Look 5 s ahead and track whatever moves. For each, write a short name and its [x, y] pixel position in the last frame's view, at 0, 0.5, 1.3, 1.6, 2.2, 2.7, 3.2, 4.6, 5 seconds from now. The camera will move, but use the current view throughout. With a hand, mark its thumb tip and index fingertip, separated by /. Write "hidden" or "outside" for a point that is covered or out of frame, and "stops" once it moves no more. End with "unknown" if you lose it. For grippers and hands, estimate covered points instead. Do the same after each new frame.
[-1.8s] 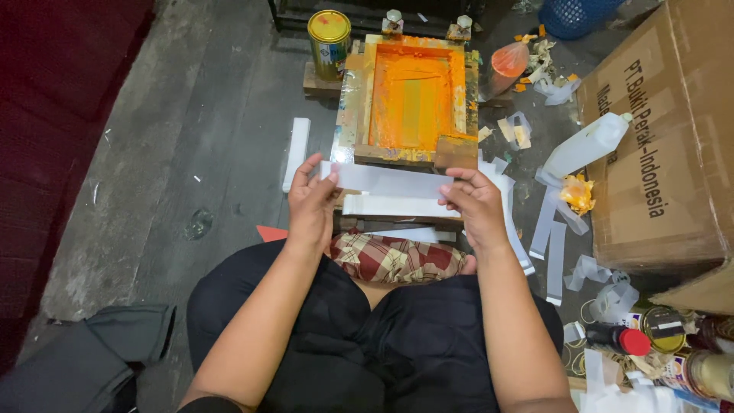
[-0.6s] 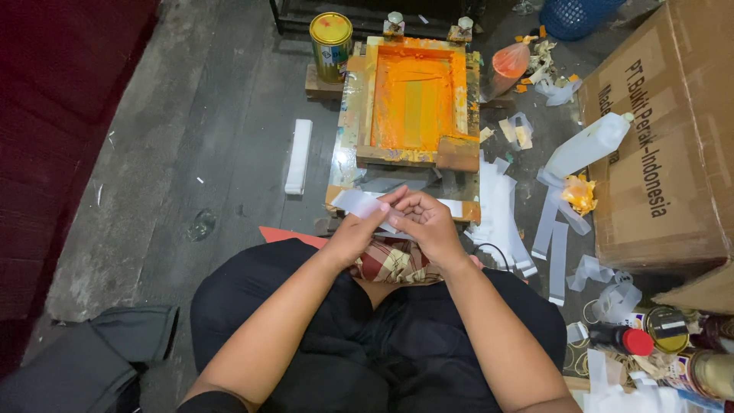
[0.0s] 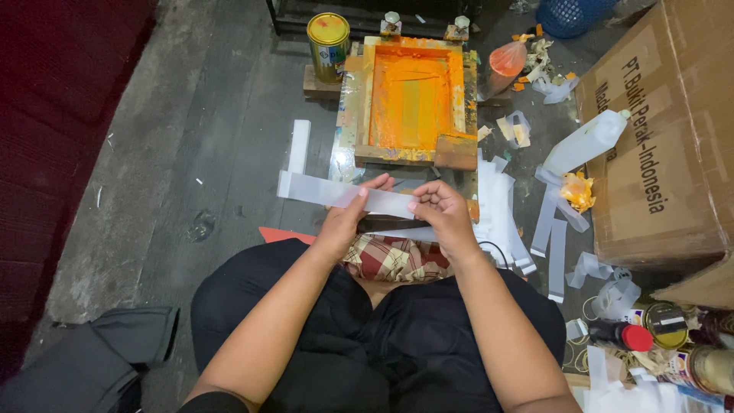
translucent white plastic strip: [347, 196] [367, 197] [397, 191] [403, 189] [413, 187] [417, 183] [426, 197] [410, 194] [393, 186]
left hand: [365, 189]/[386, 175] [357, 186]/[379, 173] [352, 185]/[375, 172] [353, 184]/[375, 172] [359, 184]/[373, 178] [360, 182]/[362, 187] [369, 193]/[367, 195] [352, 185]/[350, 188] [339, 180]/[339, 183]
right hand: [409, 205]/[416, 192] [428, 196]/[434, 184] [457, 186]/[464, 177] [463, 186]/[472, 176] [475, 180]/[484, 173] [477, 176]/[484, 163] [431, 195]/[424, 176] [437, 187]/[431, 177] [445, 184]/[442, 173]

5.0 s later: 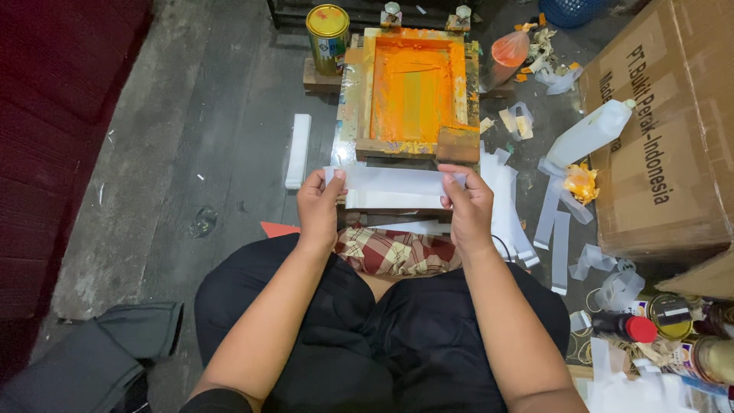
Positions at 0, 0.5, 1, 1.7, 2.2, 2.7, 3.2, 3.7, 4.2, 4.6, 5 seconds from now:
translucent white plastic strip: [395, 180] [390, 176] [400, 172] [426, 169] [454, 183] [441, 198] [428, 193] [403, 183] [385, 179] [396, 168] [428, 164]
left hand: [341, 174]/[340, 177] [336, 174]/[334, 170] [340, 179]/[339, 176] [359, 191]/[362, 173] [389, 208]/[390, 184] [390, 209]/[394, 190] [365, 184]/[366, 174] [341, 173]/[336, 166] [330, 170]/[320, 161] [343, 176]/[328, 178] [380, 201]/[366, 181]
right hand: [447, 177]/[444, 166] [455, 175]/[455, 163] [463, 174]/[462, 171] [479, 171]/[485, 145] [436, 181]/[438, 158] [410, 190]/[405, 181] [429, 181]/[423, 174] [436, 178]/[431, 170] [431, 184]/[437, 164] [446, 164]/[459, 141] [470, 132]/[485, 113]

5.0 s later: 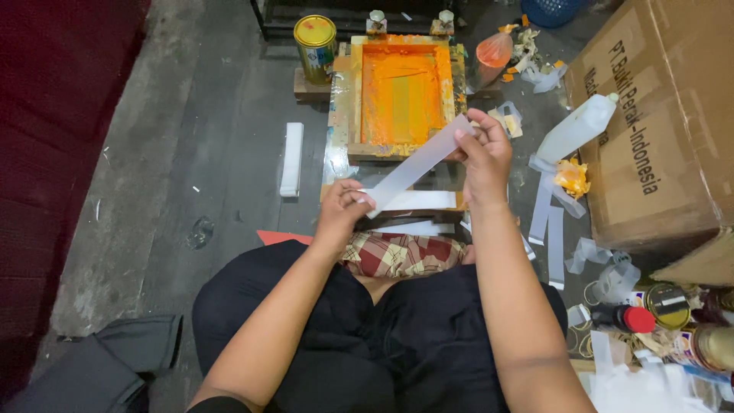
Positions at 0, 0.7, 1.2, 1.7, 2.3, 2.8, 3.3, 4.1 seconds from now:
translucent white plastic strip: [417, 165] [412, 167] [416, 173] [429, 177] [425, 183] [415, 191] [408, 190] [406, 185]
left hand: [373, 204]/[358, 185] [391, 221]/[393, 202] [392, 227]/[394, 210] [401, 236]/[404, 220] [408, 223]/[414, 211] [426, 187]/[434, 181] [417, 171]/[427, 184] [406, 198]/[413, 206]
right hand: [456, 132]/[470, 113] [429, 119]/[438, 104] [437, 124]/[447, 107] [455, 126]/[464, 110] [442, 137]/[451, 119] [425, 145]/[433, 126] [417, 147]/[425, 129] [421, 133]/[429, 118]

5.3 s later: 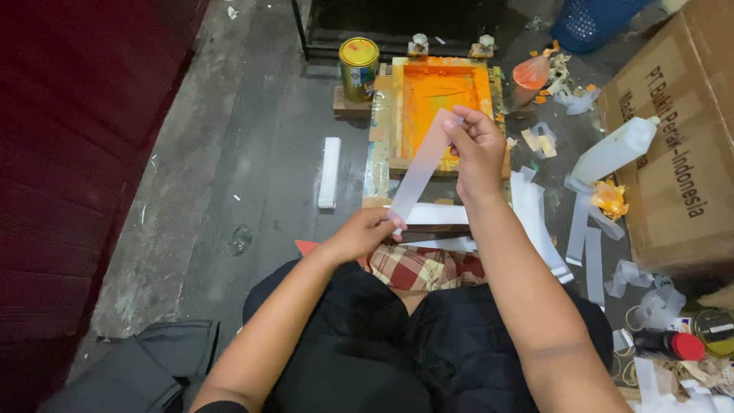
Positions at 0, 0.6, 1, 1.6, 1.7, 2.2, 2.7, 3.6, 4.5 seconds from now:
translucent white plastic strip: [421, 170] [355, 136] [337, 132] [331, 139] [331, 142] [326, 161] [326, 170] stops
left hand: [399, 225]/[403, 230] [337, 189]/[341, 182] [332, 183]/[333, 184] [320, 187]/[316, 176] [317, 188]/[314, 180] [313, 199]/[319, 196] [315, 204]/[321, 202] [322, 203]/[319, 198] [336, 198]/[316, 192]
right hand: [444, 123]/[455, 107] [366, 96]/[373, 82] [336, 89]/[335, 82] [336, 99]/[333, 93] [336, 102]/[332, 97] [333, 125]/[325, 126] [335, 139]/[326, 136] [333, 151]/[320, 140] [333, 143]/[319, 122]

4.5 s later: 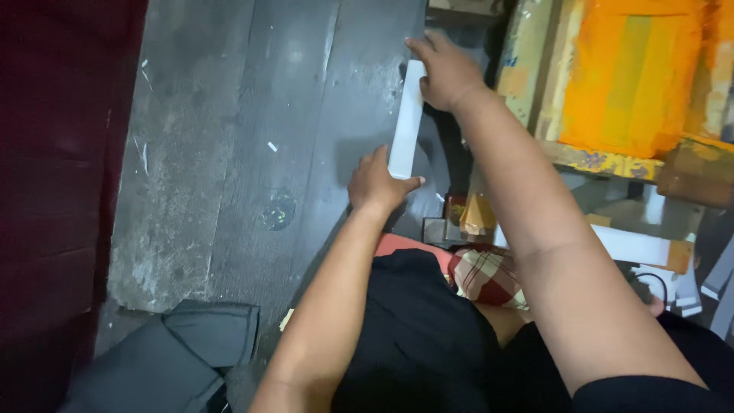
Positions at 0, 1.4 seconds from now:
left hand: [424, 181]/[392, 161] [495, 264]/[488, 220]
right hand: [425, 80]/[408, 38] [707, 301]/[716, 251]

